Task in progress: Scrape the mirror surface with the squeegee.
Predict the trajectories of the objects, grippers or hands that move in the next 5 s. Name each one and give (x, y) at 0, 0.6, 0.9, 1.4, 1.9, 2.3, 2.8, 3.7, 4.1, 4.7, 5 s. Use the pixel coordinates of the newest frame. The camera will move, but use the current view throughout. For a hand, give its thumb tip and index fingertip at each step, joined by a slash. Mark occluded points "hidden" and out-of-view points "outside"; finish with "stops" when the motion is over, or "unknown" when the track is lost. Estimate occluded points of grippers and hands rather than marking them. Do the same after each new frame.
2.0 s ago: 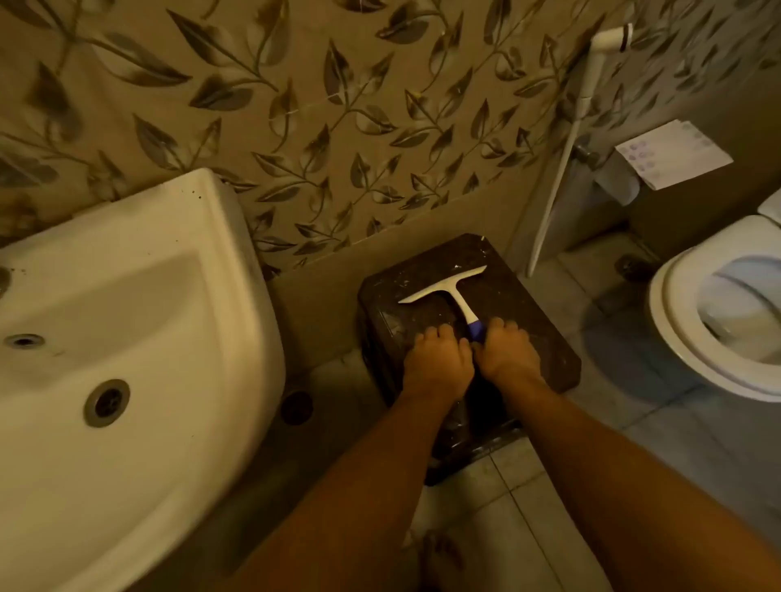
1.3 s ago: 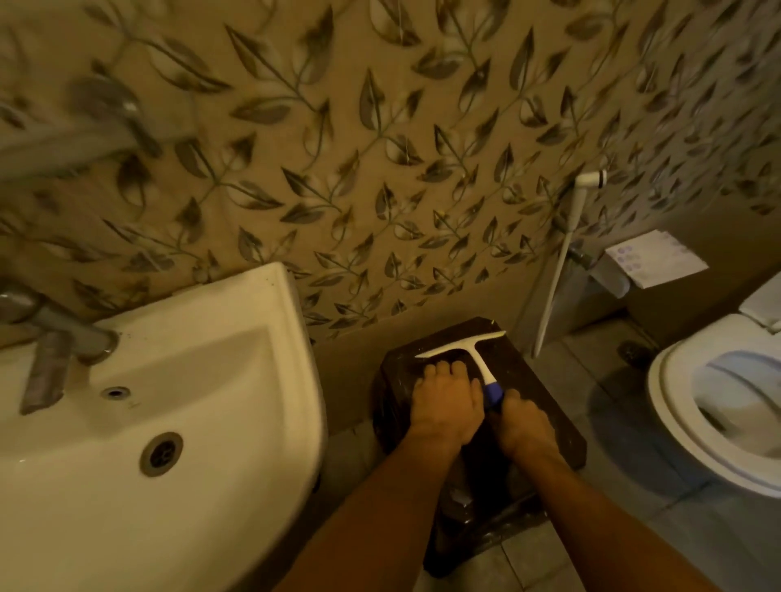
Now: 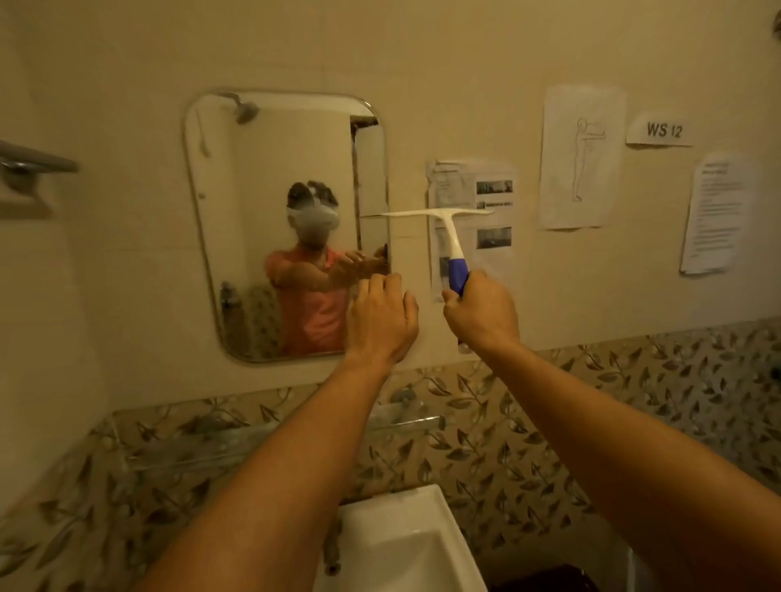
white squeegee with blue handle: (454, 245) (364, 154) (352, 134) (344, 133) (344, 155) (347, 207) (335, 148) (341, 141) (347, 202) (336, 132) (334, 114)
left hand: (407, 292)/(396, 287) (307, 263)/(286, 233) (298, 261)/(271, 213) (289, 276)/(264, 221) (272, 281)/(263, 223) (272, 280)/(261, 226) (272, 281)/(263, 224) (266, 283)/(264, 225) (275, 282)/(262, 225) stops
right hand: (442, 289)/(459, 285) (356, 195)/(375, 164) (347, 181)/(367, 134) (334, 177)/(354, 133) (332, 200)/(353, 160) (332, 246)/(353, 210) (318, 193)/(342, 150) (324, 190)/(344, 146) (330, 244)/(352, 205) (327, 162)/(336, 119) (327, 150)/(334, 103)

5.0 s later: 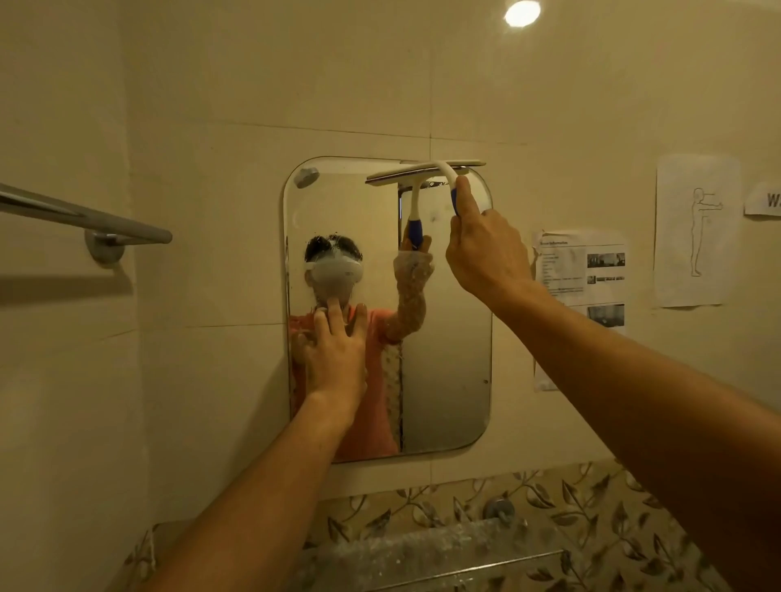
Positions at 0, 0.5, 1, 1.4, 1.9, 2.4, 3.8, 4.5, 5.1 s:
white squeegee with blue handle: (454, 183) (464, 236) (463, 271) (374, 184) (374, 244) (369, 250) (334, 260) (327, 233) (350, 308)
left hand: (361, 370)/(358, 300) (361, 369)/(357, 301) (364, 367)/(357, 301) (360, 370)/(355, 305) (358, 371)/(344, 314) (341, 389)/(327, 341) (331, 385)/(324, 346) (330, 390)/(322, 359) (334, 371)/(326, 337)
right hand: (454, 223)/(467, 172) (462, 277)/(478, 230) (460, 311)/(477, 263) (374, 229)/(387, 172) (362, 298)/(382, 241) (358, 300)/(377, 241) (329, 312)/(341, 251) (324, 295)/(333, 231) (345, 359)/(360, 299)

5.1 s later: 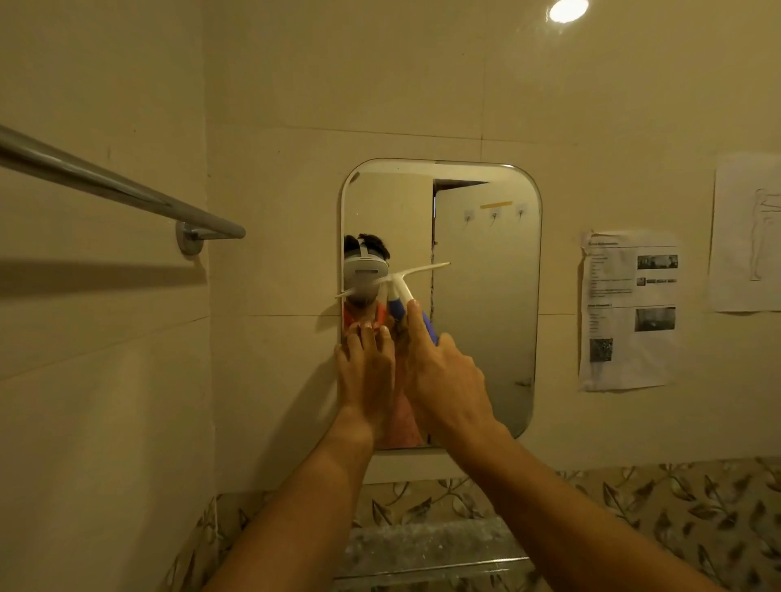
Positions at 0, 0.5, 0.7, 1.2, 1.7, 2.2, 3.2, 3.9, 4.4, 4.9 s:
white squeegee with blue handle: (409, 302) (454, 182) (453, 203) (448, 308) (523, 191) (521, 243) (545, 205) (534, 329) (507, 291) (425, 191)
left hand: (383, 362)/(376, 330) (379, 375)/(373, 340) (379, 372)/(374, 338) (382, 377)/(374, 334) (380, 373)/(377, 326) (385, 375)/(379, 326) (385, 372)/(378, 327) (391, 380)/(379, 327) (385, 377)/(377, 328) (381, 377)/(374, 334)
right hand: (402, 349)/(418, 293) (448, 227)/(463, 170) (439, 250)/(460, 194) (437, 358)/(459, 304) (520, 221)/(528, 180) (515, 281)/(531, 232) (544, 232)/(552, 188) (522, 368)/(544, 326) (499, 334)/(519, 286) (418, 249)/(433, 184)

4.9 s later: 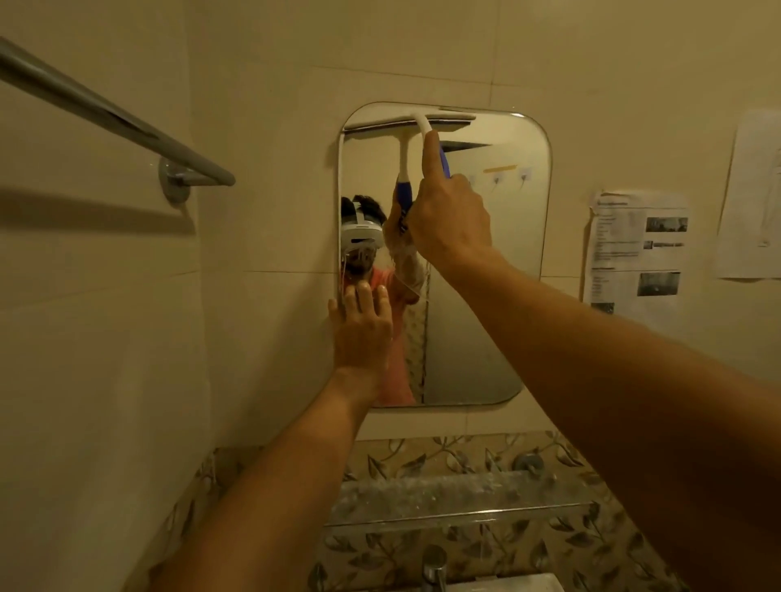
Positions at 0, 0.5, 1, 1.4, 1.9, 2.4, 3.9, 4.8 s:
white squeegee with blue handle: (430, 136) (412, 244) (410, 297) (428, 194) (401, 229) (404, 315) (453, 225) (434, 327)
left hand: (378, 336)/(372, 293) (374, 326)/(371, 291) (333, 249)/(337, 214) (323, 203)/(343, 162) (339, 206)/(357, 163) (340, 214)/(356, 173) (345, 215)/(351, 159) (352, 218)/(363, 164)
right hand: (420, 200)/(439, 128) (396, 302)/(420, 244) (406, 356)/(422, 297) (411, 253)/(442, 191) (395, 286)/(411, 228) (411, 379)/(419, 324) (438, 278)/(462, 221) (427, 387)/(447, 326)

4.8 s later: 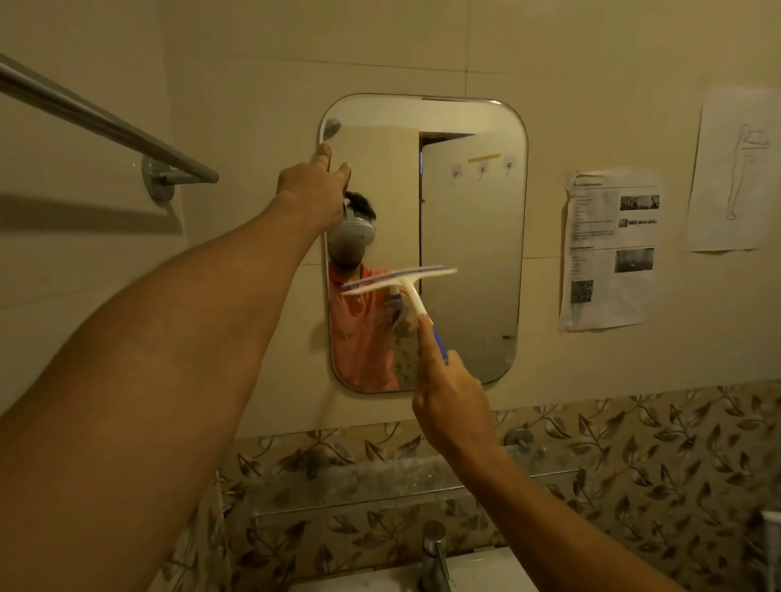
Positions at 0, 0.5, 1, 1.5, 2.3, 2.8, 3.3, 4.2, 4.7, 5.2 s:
white squeegee with blue handle: (420, 310) (357, 278) (380, 341) (395, 370) (378, 332) (391, 378) (442, 402) (438, 225) (449, 335) (457, 390)
left hand: (336, 209)/(345, 156) (337, 215)/(345, 157) (344, 218)/(347, 158) (343, 221)/(346, 159) (347, 237)/(347, 163) (356, 242)/(344, 165) (346, 242)/(345, 173) (344, 235)/(345, 173) stops
right hand: (417, 367)/(432, 308) (371, 340)/(370, 281) (399, 400)/(395, 345) (420, 438)/(412, 381) (414, 377)/(393, 331) (438, 435)/(407, 378) (485, 461)/(459, 406) (437, 286)/(452, 229) (455, 399)/(463, 343) (462, 457)/(472, 399)

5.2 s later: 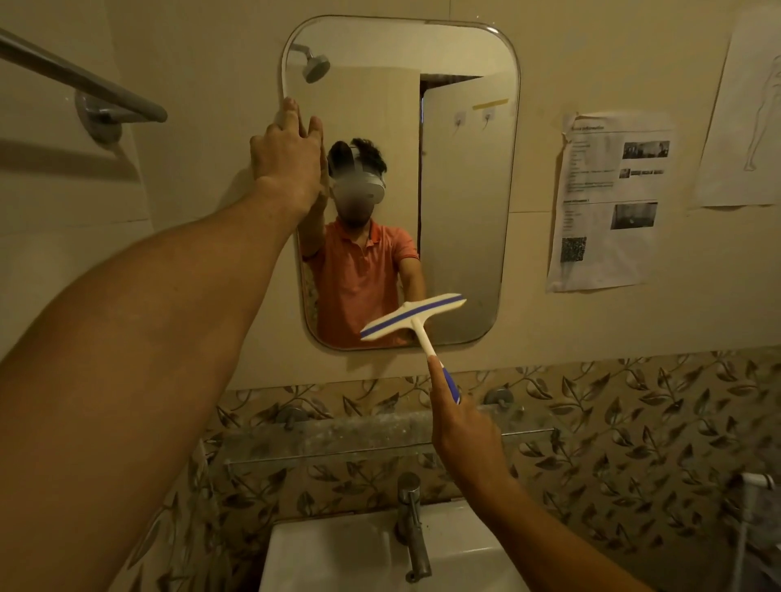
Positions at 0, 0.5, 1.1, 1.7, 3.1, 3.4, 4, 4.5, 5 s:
white squeegee with blue handle: (428, 349) (448, 369) (520, 90) (489, 211) (521, 253) (499, 296) (472, 341) (459, 75) (454, 219)
right hand: (432, 415)/(441, 358) (453, 429)/(469, 377) (512, 123)/(536, 80) (475, 257)/(498, 211) (502, 288)/(533, 258) (478, 332)/(510, 303) (458, 375)/(481, 342) (457, 128)/(476, 61) (446, 278)/(468, 222)

